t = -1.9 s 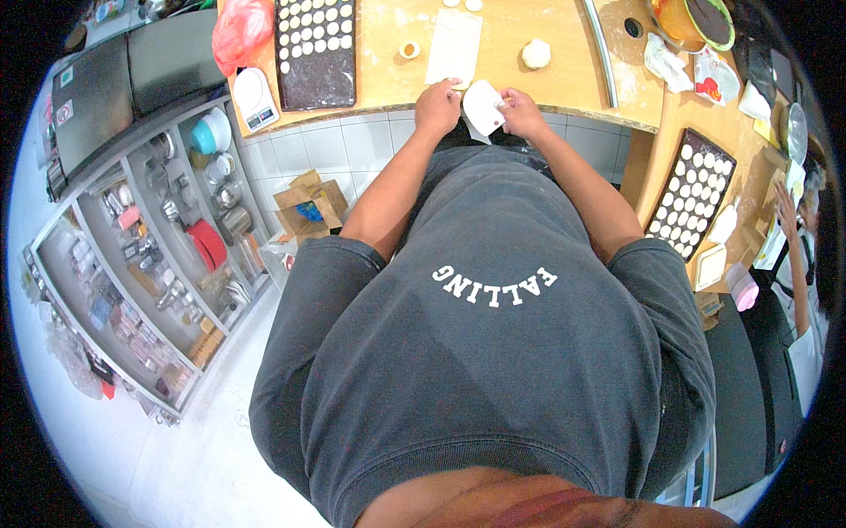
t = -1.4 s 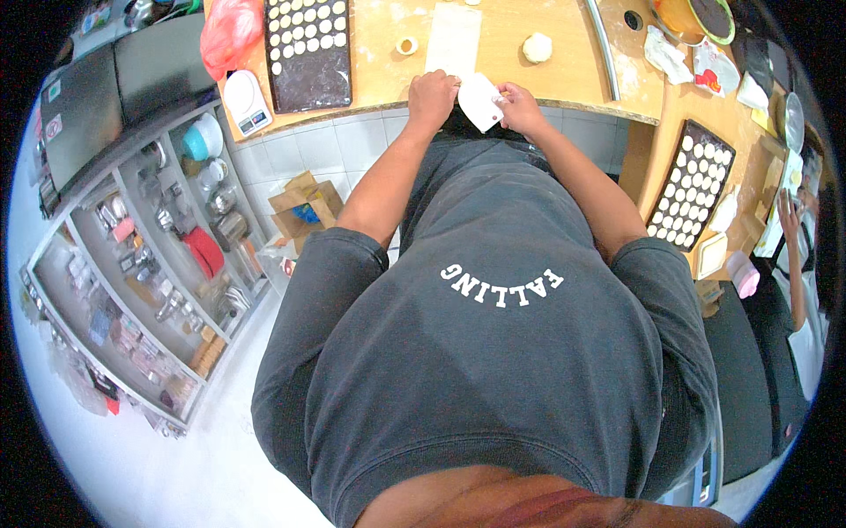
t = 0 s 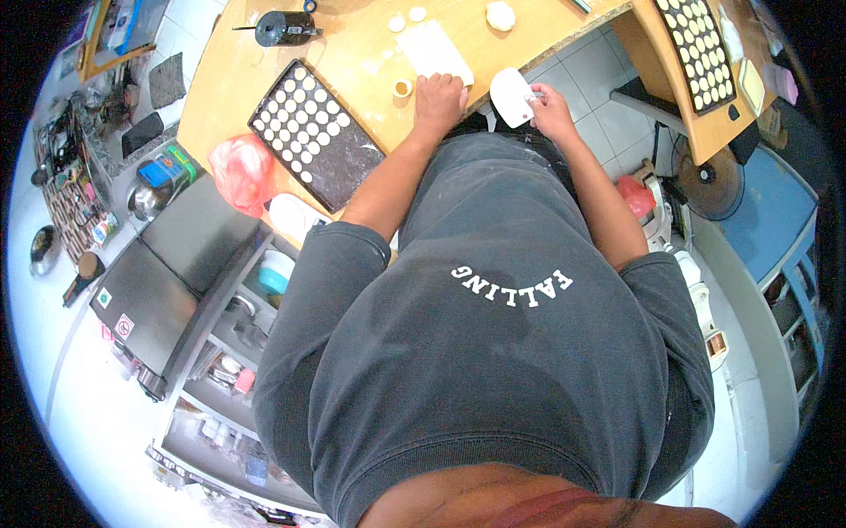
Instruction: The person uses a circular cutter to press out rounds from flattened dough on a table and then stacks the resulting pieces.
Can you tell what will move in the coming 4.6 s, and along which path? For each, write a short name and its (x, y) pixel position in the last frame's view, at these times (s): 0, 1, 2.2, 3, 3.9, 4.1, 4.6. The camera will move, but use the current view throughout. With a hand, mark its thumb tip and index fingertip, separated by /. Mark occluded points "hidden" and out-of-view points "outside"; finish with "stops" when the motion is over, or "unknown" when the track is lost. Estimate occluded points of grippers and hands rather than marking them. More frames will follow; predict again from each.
white plastic dough scraper: (513, 98) (507, 93) (500, 53) (468, 8) stops
left hand: (466, 92)/(457, 91) (450, 54)/(440, 50) (447, 57)/(436, 55) (445, 66)/(435, 60) (443, 72)/(442, 71) stops
right hand: (525, 96)/(523, 91) (519, 92)/(518, 89) (510, 42)/(511, 39) (452, 59)/(446, 54) (455, 46)/(450, 48) (454, 44)/(448, 47) (467, 61)/(456, 51)

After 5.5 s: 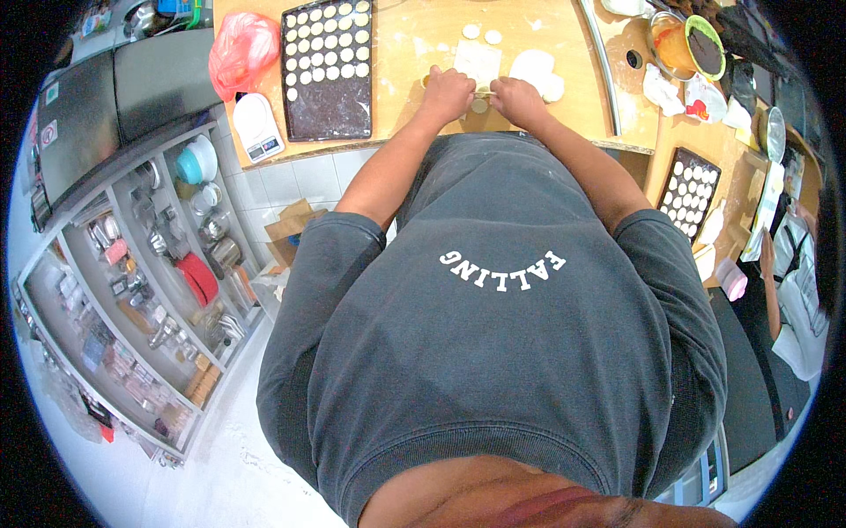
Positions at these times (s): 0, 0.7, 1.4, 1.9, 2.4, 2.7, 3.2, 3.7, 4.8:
long lacy strip of dough trimming: (484, 92) (479, 81) (490, 82) (493, 83) (493, 82) (493, 82) (493, 82) (493, 78) (502, 89)
left hand: (470, 94)/(467, 94) (464, 86)/(463, 85) (471, 95)/(467, 94) (473, 96)/(468, 93) (472, 95)/(466, 95) (472, 94)/(466, 93) (470, 96)/(464, 93) (471, 104)/(468, 90) (490, 88)/(484, 85)
right hand: (492, 98)/(498, 94) (488, 84)/(492, 78) (499, 85)/(501, 82) (503, 83)/(506, 80) (502, 83)/(506, 80) (504, 83)/(507, 80) (505, 82)/(507, 79) (508, 73)/(509, 68) (510, 81)/(507, 84)

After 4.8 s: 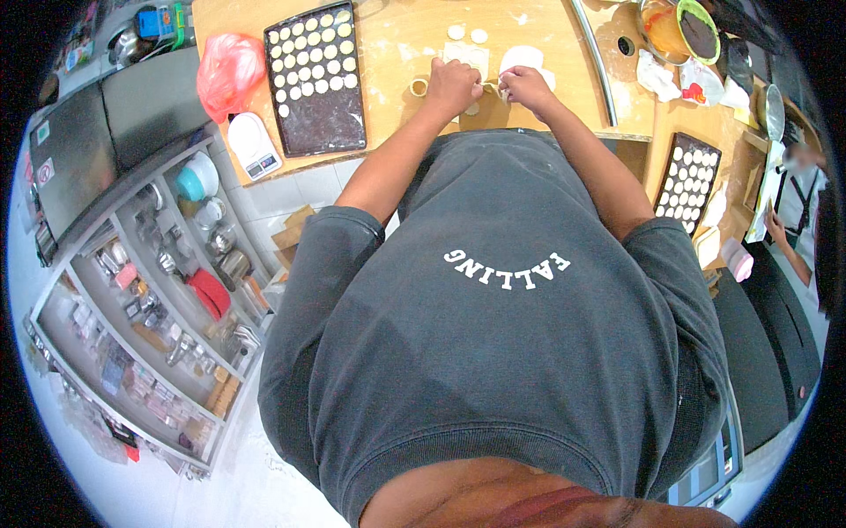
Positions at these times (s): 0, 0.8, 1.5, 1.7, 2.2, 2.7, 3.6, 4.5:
long lacy strip of dough trimming: (493, 87) (493, 85) (493, 82) (490, 82) (490, 78) (496, 77) (491, 76) (485, 69)
left hand: (480, 88)/(475, 84) (485, 89)/(480, 85) (484, 91)/(478, 87) (483, 90)/(477, 87) (479, 87)/(472, 83) (480, 89)/(474, 85) (475, 89)/(470, 85) (472, 64)/(477, 59)
right hand: (500, 78)/(498, 81) (485, 73)/(487, 80) (489, 76)/(491, 80) (489, 75)/(489, 81) (487, 66)/(490, 75) (487, 61)/(491, 69) (486, 64)/(486, 68) (485, 71)/(486, 66)

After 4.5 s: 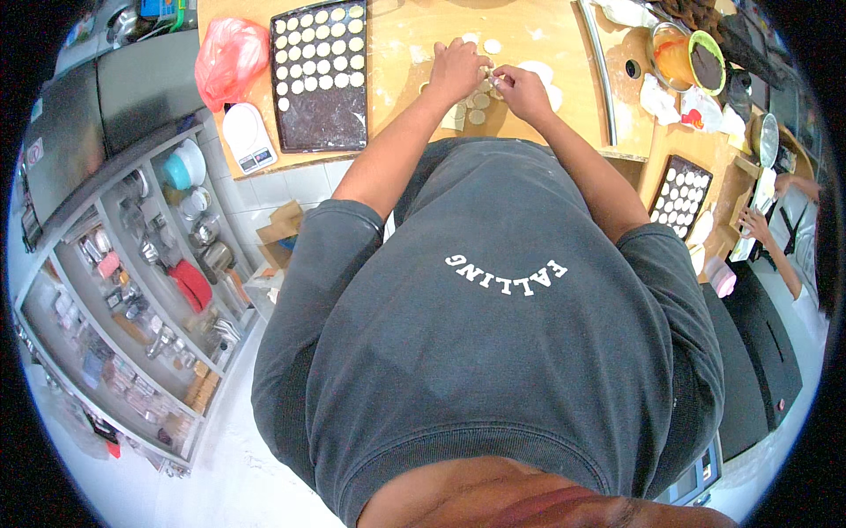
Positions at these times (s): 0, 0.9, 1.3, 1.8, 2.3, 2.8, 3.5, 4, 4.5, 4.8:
long lacy strip of dough trimming: (493, 79) (482, 72) (482, 83) (470, 98) (479, 122) (498, 116) (523, 97) (543, 60) (590, 46) (562, 99)
left hand: (481, 73)/(486, 68) (462, 72)/(458, 68) (475, 91)/(472, 81) (469, 112)/(463, 98) (479, 143)/(475, 123) (469, 109)/(469, 92) (420, 116)/(415, 104) (423, 101)/(417, 89) (422, 112)/(416, 101) (451, 103)/(444, 90)
right hand: (493, 82)/(494, 76) (498, 72)/(495, 62) (495, 73)/(489, 55) (484, 93)/(484, 67) (494, 120)/(486, 102) (560, 109)/(565, 101) (523, 89)/(521, 82) (536, 51)/(543, 46) (574, 46)/(574, 37) (548, 103)/(547, 89)

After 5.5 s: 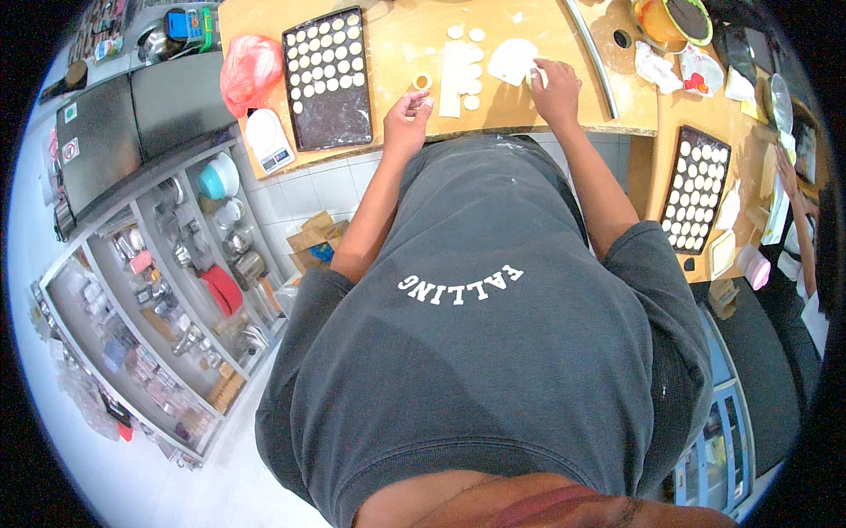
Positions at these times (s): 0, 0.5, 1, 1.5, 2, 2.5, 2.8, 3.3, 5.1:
small bunch of dough scraps: hidden hidden hidden (484, 92) (480, 96) (475, 101) (472, 104) (473, 93) (473, 70)
left hand: (429, 103)/(426, 95) (403, 116)/(400, 106) (388, 112)/(388, 103) (383, 109)/(383, 101) (381, 106)/(381, 96) (378, 106)/(379, 97) (381, 107)/(381, 98) (387, 108)/(387, 99) (380, 104)/(380, 94)
right hand: (528, 78)/(532, 60) (476, 95)/(480, 81) (474, 87)/(479, 88) (484, 91)/(488, 88) (473, 87)/(482, 79) (473, 98)/(479, 99) (468, 104)/(474, 104) (472, 93)/(478, 92) (476, 78)/(477, 76)

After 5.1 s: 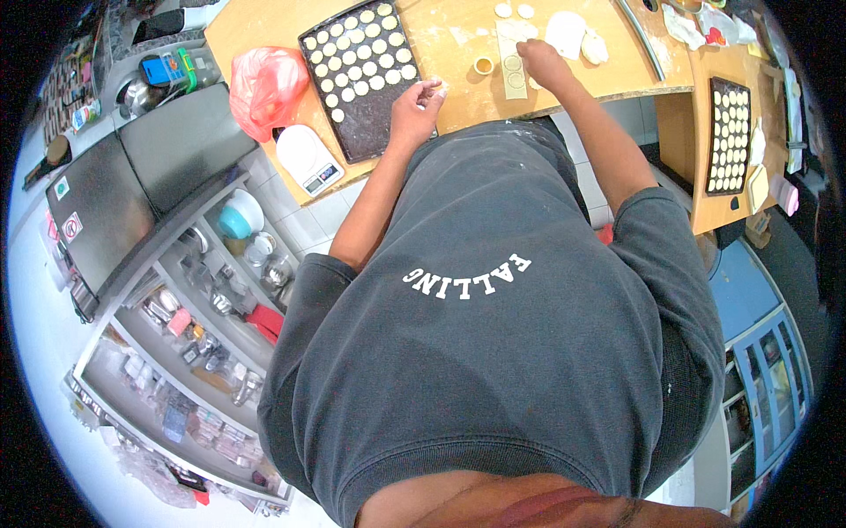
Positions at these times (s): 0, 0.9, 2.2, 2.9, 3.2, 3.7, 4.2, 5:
small bunch of dough scraps: (521, 48) (528, 33) (523, 32) (520, 22) (545, 25) (594, 35) (609, 47) (584, 48)
left hand: (443, 94)/(437, 84) (439, 96)/(433, 86) (437, 99)/(431, 91) (437, 99)/(431, 90) (437, 98)/(431, 90) (454, 95)/(449, 86) (472, 87)/(465, 78) (523, 98)/(513, 91)
right hand: (526, 56)/(525, 54) (537, 32)/(530, 27) (530, 35)/(522, 26) (527, 22)/(524, 19) outside (587, 35)/(593, 25) (606, 47)/(610, 46) (586, 58)/(591, 40)

